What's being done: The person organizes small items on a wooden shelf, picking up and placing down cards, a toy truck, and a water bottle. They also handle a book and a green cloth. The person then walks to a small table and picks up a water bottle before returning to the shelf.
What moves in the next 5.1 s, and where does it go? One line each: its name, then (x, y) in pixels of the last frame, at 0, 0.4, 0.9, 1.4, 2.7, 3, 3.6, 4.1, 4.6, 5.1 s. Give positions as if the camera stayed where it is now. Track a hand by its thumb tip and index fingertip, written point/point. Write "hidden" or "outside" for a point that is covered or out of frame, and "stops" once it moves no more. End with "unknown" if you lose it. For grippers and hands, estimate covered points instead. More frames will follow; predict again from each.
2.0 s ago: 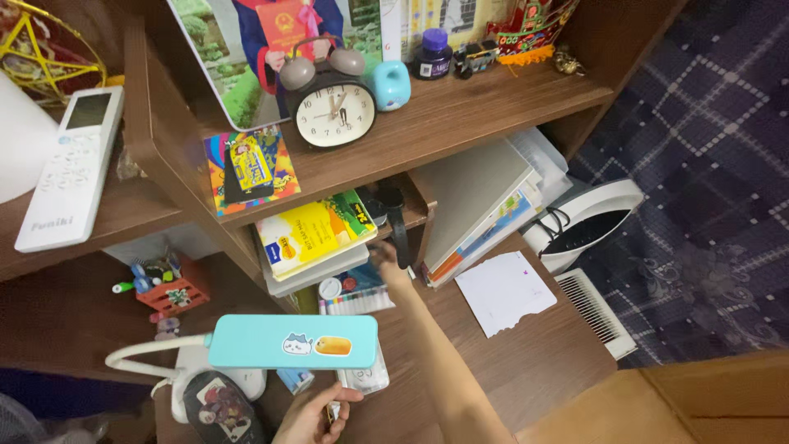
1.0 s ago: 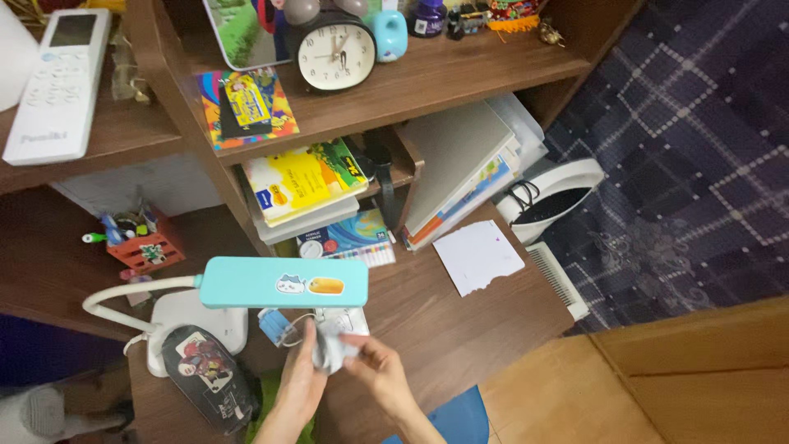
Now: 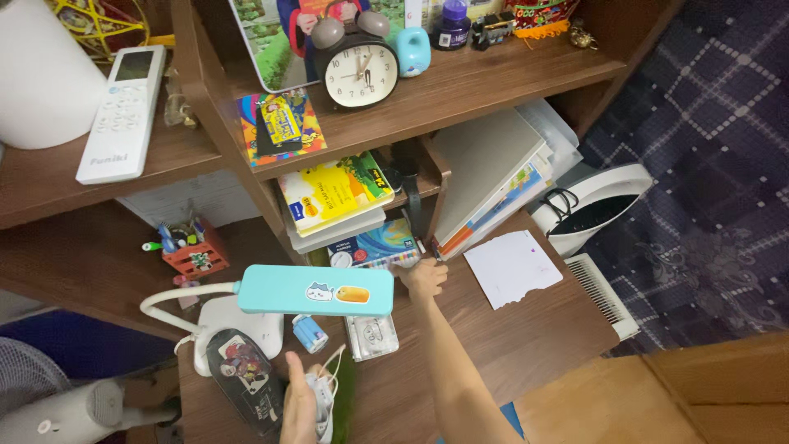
white coiled cable: (322, 397) (325, 416) (333, 407) (337, 403) (340, 397) (328, 390) (328, 400) (338, 419) (317, 394) (261, 409)
clear white plastic case: (372, 334) (372, 334) (361, 337) (380, 250) (380, 341) stops
yellow-green transparent ruler: hidden hidden hidden hidden hidden hidden (381, 255) (361, 356) (344, 355) (293, 371)
white pen: (418, 243) (418, 243) (418, 243) (418, 243) (418, 243) (418, 243) (418, 243) (418, 243) (416, 237) (388, 265)
left hand: (299, 353)/(325, 376) (333, 384)/(327, 394) (338, 373)/(332, 356) (340, 371)/(330, 353) (344, 372)/(340, 357) (333, 376)/(330, 361) (335, 367)/(327, 349) (357, 365)/(365, 369) (347, 382)/(351, 386) (291, 396)/(296, 398)
right hand: (389, 268)/(433, 264) (399, 266)/(417, 242) (359, 343)/(393, 313) (398, 254)/(401, 244) (354, 265)/(363, 250) (314, 261)/(320, 241) (394, 244)/(393, 244) (371, 322)/(372, 320) (403, 264)/(408, 254) (401, 280)/(409, 279)

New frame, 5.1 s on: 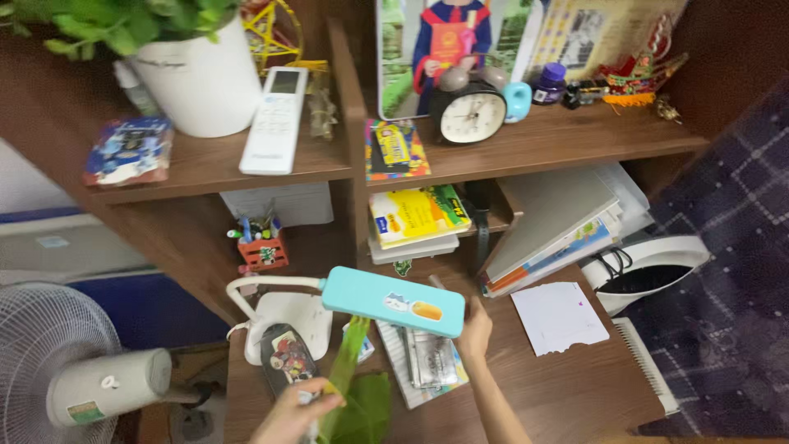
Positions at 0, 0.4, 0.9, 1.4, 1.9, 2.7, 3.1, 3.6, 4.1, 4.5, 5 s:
white coiled cable: (308, 405) (201, 436) (188, 414) (183, 402) (193, 404) (195, 395) (199, 394) (248, 423) (250, 433) (306, 410) (279, 415)
yellow-green transparent ruler: (341, 374) (249, 385) (242, 363) (235, 354) (251, 354) (251, 348) (252, 356) (280, 354) (315, 318) (353, 339) (307, 299)
white pen: (444, 289) (265, 374) (244, 214) hidden hidden hidden hidden hidden hidden hidden hidden
left hand: (338, 398)/(340, 402) (227, 429)/(233, 431) (217, 415)/(218, 416) (209, 404)/(215, 405) (222, 404)/(227, 408) (223, 395)/(230, 400) (224, 400)/(228, 402) (280, 375)/(290, 372) (280, 394)/(286, 386) (319, 381)/(315, 346) (285, 389)/(285, 359)
right hand: (454, 305)/(460, 305) (338, 364)/(332, 358) (252, 210)/(255, 204) (266, 186)/(276, 168) (251, 207)/(254, 195) (249, 216)/(250, 204) (244, 221)/(241, 207) (298, 357)/(304, 361) (320, 327)/(317, 322) (372, 359)/(370, 354) (303, 301)/(305, 291)

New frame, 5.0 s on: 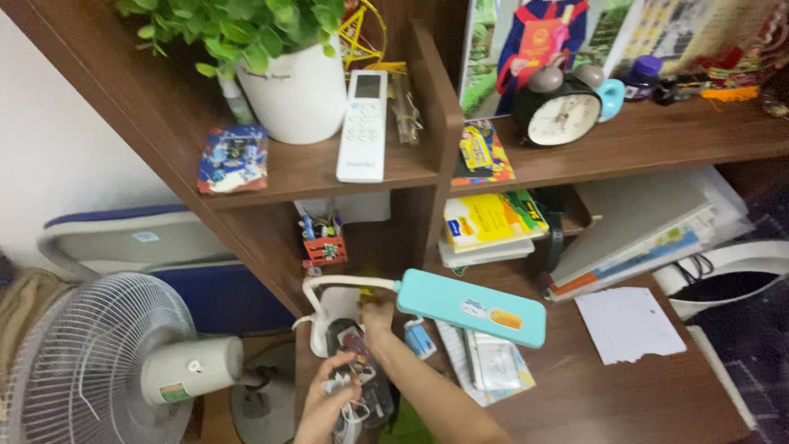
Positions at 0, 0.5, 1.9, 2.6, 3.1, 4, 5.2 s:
white coiled cable: (350, 409) (361, 405) hidden (407, 401) (362, 397) (389, 399) (414, 419)
left hand: (355, 385)/(353, 356) (374, 374)/(377, 353) (414, 359)/(414, 354) (414, 362)/(418, 356) (364, 356)/(369, 355) (399, 359)/(404, 357) (426, 377)/(431, 371)
right hand: (363, 298)/(365, 289) (379, 302)/(380, 297) (470, 268)/(468, 258) (469, 273)/(476, 265) (345, 299)/(347, 295) (424, 301)/(430, 288) (500, 285)/(514, 278)

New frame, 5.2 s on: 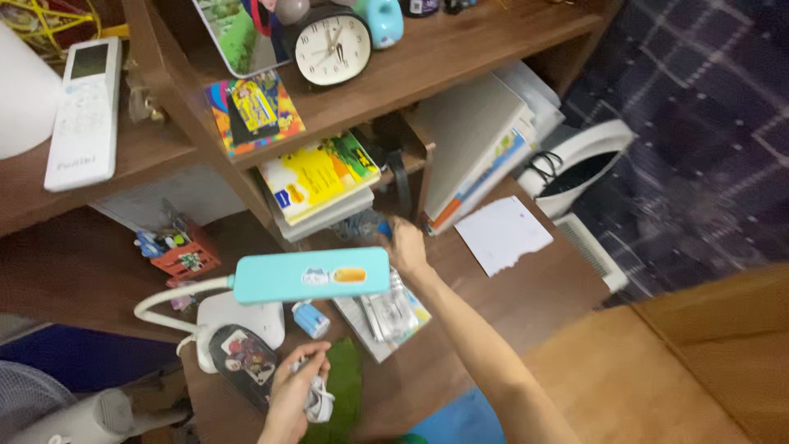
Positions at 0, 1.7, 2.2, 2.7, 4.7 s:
white coiled cable: (318, 400) hidden hidden (342, 368) hidden
water bottle with blue cap: (362, 227) (454, 263) stops
small red and blue toy: hidden hidden hidden (443, 227) (406, 8)
right hand: (377, 238)/(389, 228) (361, 193)/(370, 195) (361, 217)/(370, 212) (461, 215)/(439, 202) (417, 22)/outside

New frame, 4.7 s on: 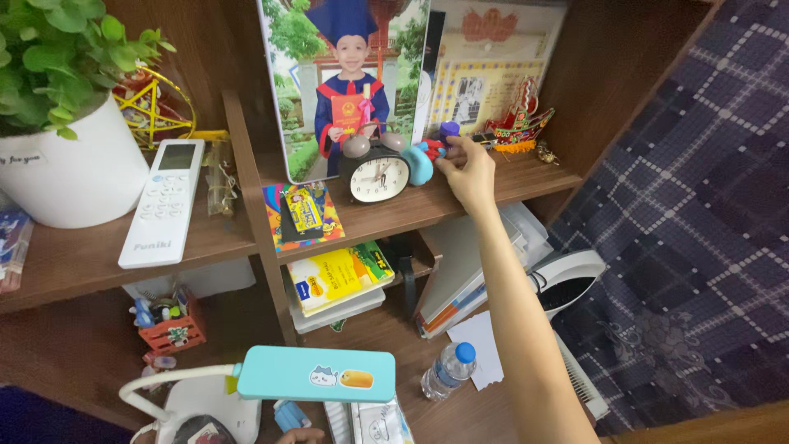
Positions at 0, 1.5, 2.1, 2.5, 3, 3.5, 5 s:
black wristwatch: (406, 265) (406, 265) (406, 265) (406, 265) (408, 248) stops
right hand: (441, 162)/(451, 140) (436, 159)/(450, 148) (451, 152)/(461, 138) (430, 251)/(432, 249) (407, 255)/(407, 245) (439, 279)/(449, 268) (307, 331)/(304, 322)

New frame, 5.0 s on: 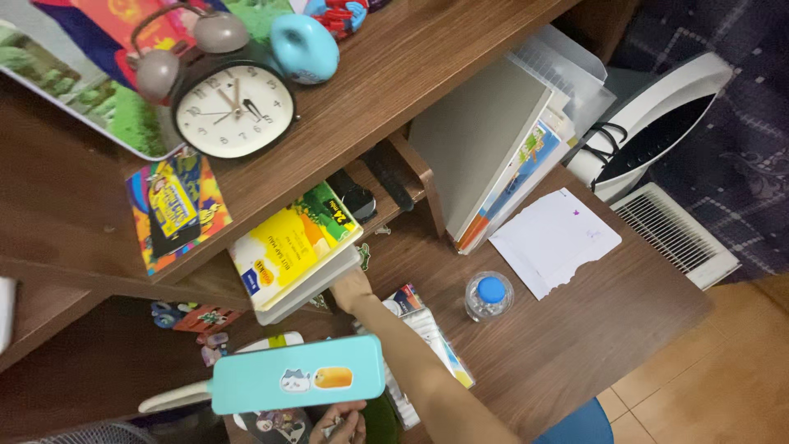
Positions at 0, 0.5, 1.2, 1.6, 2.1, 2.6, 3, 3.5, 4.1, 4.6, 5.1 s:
white coiled cable: (333, 430) outside outside outside outside outside outside outside outside outside outside
flat blue marker box: (425, 345) (425, 345) (425, 345) (425, 345) (425, 345) (425, 345) (425, 345) (425, 345) (425, 345) (425, 345) (403, 353)
blue crank pencil sharpener: (331, 374) (331, 374) (331, 374) (331, 374) (316, 381) (254, 279) (263, 280) stops
left hand: (356, 411)/(364, 403) (347, 429)/(356, 420) outside outside/(316, 436) (302, 441)/(308, 432) (316, 438)/(319, 429) outside/(289, 442) outside/(307, 442) (270, 439)/(284, 435) outside outside
right hand: (333, 278)/(328, 269) (373, 295)/(375, 287) (340, 312)/(340, 302) (371, 338)/(368, 327) (317, 398)/(325, 361) (255, 296)/(274, 285) (280, 302)/(294, 289) (335, 323)/(333, 312) outside (348, 393)/(351, 372) (415, 389)/(451, 356)

